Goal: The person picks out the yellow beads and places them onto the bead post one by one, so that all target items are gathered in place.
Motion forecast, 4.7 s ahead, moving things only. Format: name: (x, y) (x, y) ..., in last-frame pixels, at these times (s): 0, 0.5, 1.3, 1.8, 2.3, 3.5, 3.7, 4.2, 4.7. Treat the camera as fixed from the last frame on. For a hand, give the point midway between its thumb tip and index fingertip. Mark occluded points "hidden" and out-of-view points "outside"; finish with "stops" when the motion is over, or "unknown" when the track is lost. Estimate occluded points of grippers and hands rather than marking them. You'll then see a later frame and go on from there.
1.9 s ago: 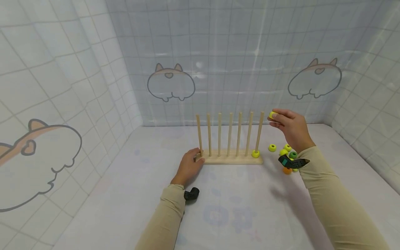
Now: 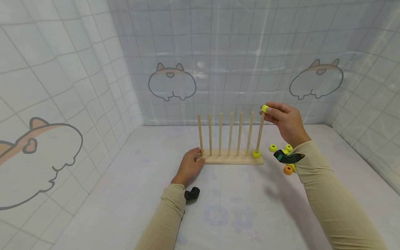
yellow bead: (264, 108) (263, 110) (262, 114) (257, 151) stops
right hand: (261, 107) (259, 107) (258, 108) (262, 114) (267, 127) (281, 144) (281, 145) (286, 148) (291, 151)

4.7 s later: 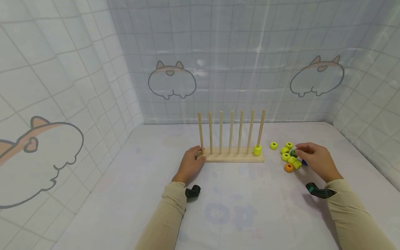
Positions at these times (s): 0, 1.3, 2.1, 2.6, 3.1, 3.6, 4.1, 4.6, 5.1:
yellow bead: (297, 165) (297, 165) (296, 165) (296, 164) (297, 164) (298, 161) (298, 158) (297, 155) (293, 149)
right hand: (292, 149) (297, 160) (294, 163) (293, 165) (293, 164) (295, 160) (295, 156) (294, 153) (288, 147)

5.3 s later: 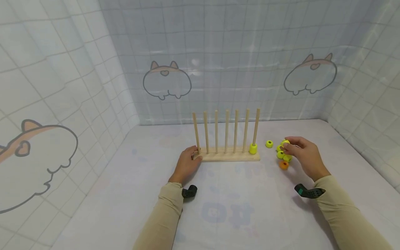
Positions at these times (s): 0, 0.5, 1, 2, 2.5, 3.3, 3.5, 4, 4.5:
yellow bead: (286, 144) (279, 139) (276, 134) (267, 128) (263, 127) (263, 122) (262, 122) (263, 116) (263, 108)
right hand: (281, 142) (275, 137) (271, 132) (262, 126) (258, 125) (258, 120) (258, 119) (258, 114) (259, 106)

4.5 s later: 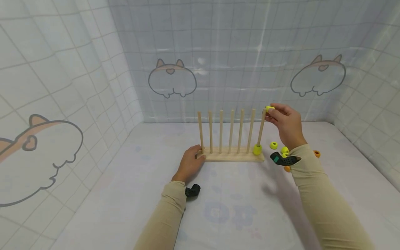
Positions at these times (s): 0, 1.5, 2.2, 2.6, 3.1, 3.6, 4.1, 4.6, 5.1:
yellow bead: (269, 109) (265, 105) (265, 107) (265, 106) (266, 107) (259, 145) stops
right hand: (265, 106) (260, 102) (259, 104) (260, 104) (261, 104) (264, 108) (272, 121) (280, 134) (290, 142)

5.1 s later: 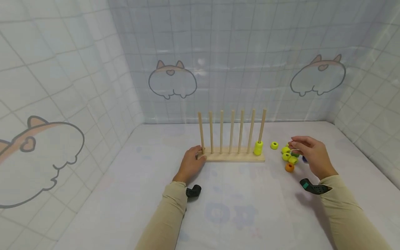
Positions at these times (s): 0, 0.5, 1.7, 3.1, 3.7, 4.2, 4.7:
right hand: (288, 141) (293, 146) (295, 154) (290, 159) stops

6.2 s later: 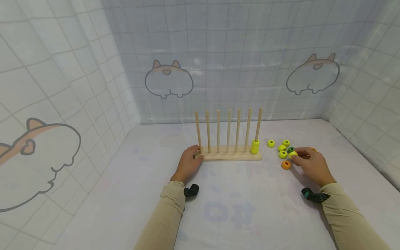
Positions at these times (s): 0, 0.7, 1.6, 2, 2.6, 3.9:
yellow bead: (292, 155) (294, 153) (294, 152) (293, 151) (291, 150) (278, 139)
right hand: (290, 154) (290, 152) (289, 150) (289, 149) (287, 148) (273, 136)

